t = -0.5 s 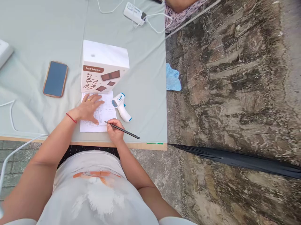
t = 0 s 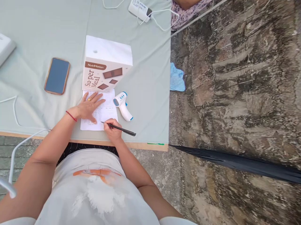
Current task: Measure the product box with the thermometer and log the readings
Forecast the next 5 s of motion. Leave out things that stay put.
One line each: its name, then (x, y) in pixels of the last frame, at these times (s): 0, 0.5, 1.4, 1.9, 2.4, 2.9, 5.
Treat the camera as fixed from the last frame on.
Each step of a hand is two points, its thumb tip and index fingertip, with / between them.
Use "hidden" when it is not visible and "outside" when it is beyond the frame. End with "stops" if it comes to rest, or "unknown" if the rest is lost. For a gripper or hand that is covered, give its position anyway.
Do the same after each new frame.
white and blue infrared thermometer: (123, 106) (123, 106) (123, 106) (123, 106) (123, 106) (123, 106) (108, 91)
black pen: (119, 128) (115, 127) (116, 127) (117, 127) (117, 127) (118, 127) (88, 103)
left hand: (96, 122)/(105, 101) (95, 124)/(97, 98) stops
right hand: (104, 123)/(104, 126) (102, 123)/(101, 126) (102, 123)/(102, 125) (102, 123)/(102, 125) (103, 123)/(103, 125) (104, 123)/(105, 125) (104, 95)/(102, 98)

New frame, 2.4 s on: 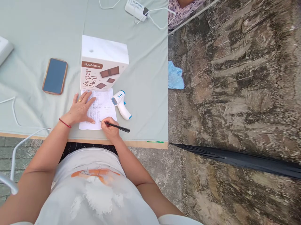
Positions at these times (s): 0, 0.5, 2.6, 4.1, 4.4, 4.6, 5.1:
white and blue infrared thermometer: (121, 104) (121, 104) (105, 90) (120, 100) (121, 102) (125, 105) (125, 105)
black pen: (115, 126) (116, 126) (87, 102) (87, 102) (87, 102) (88, 102) (123, 109)
right hand: (102, 123)/(102, 125) (103, 122)/(104, 124) (102, 94)/(101, 98) (115, 106)/(120, 101) (118, 108)/(122, 101) (101, 104)/(97, 100) (113, 117)/(115, 119)

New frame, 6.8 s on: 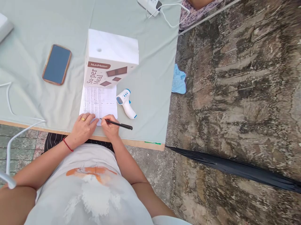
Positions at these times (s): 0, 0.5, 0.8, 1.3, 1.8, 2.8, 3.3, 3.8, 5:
white Super Meal product box: (111, 59) (111, 59) (111, 59) (111, 59) (111, 59) (111, 59) (106, 51) (104, 45) (104, 44)
white and blue infrared thermometer: (126, 103) (126, 103) (126, 103) (126, 103) (126, 103) (122, 101) (123, 92) (109, 80) (119, 83)
black pen: (117, 123) (116, 123) (116, 123) (116, 123) (117, 123) (109, 119) stops
left hand: (94, 122)/(97, 121) (94, 122)/(97, 121) (95, 122)/(97, 121) (95, 123)/(98, 121) (95, 123)/(97, 121) (90, 114)/(89, 104) (94, 67)/(91, 58) (90, 63)/(88, 56) (95, 64)/(87, 52)
right hand: (102, 119)/(102, 121) (103, 120)/(103, 122) (104, 119)/(104, 122) (104, 120)/(104, 122) (104, 119)/(105, 121) (125, 112)/(122, 107) (118, 98)/(120, 95) (105, 82)/(103, 88) (110, 84)/(114, 83)

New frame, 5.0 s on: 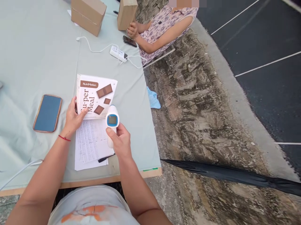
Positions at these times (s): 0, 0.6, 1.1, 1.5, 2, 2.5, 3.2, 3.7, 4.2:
white Super Meal product box: (96, 96) (92, 91) (98, 90) stops
white and blue infrared thermometer: (112, 122) (123, 127) (128, 135) stops
black pen: (107, 157) (107, 157) (119, 147) (125, 125) (115, 123) (114, 125) (111, 125) stops
left hand: (89, 108)/(79, 96) (85, 108)/(72, 91) (99, 124)/(96, 121) (101, 147)/(102, 129) (102, 147)/(100, 129) (101, 150)/(100, 131) (101, 145)/(98, 128) stops
right hand: (106, 127)/(107, 122) (120, 135)/(125, 129) (120, 151)/(121, 154) (113, 120)/(112, 119) (102, 118)/(102, 121) (99, 122)/(100, 123) (98, 121)/(98, 124) stops

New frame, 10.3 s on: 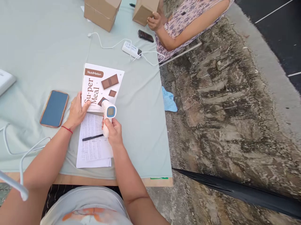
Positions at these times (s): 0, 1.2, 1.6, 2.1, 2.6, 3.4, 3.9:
white Super Meal product box: (101, 88) (100, 84) (103, 83) (105, 82) stops
white and blue infrared thermometer: (109, 114) (120, 116) (128, 118) stops
black pen: (94, 137) (94, 137) (94, 137) (122, 117) (119, 123) stops
left hand: (90, 101)/(87, 93) (89, 103)/(79, 87) (87, 100)/(80, 99) (90, 115)/(90, 113) (95, 121)/(94, 116) stops
right hand: (104, 118)/(104, 124) (114, 124)/(119, 117) (120, 126)/(123, 121) (117, 126)/(116, 127) (104, 120)/(105, 122) stops

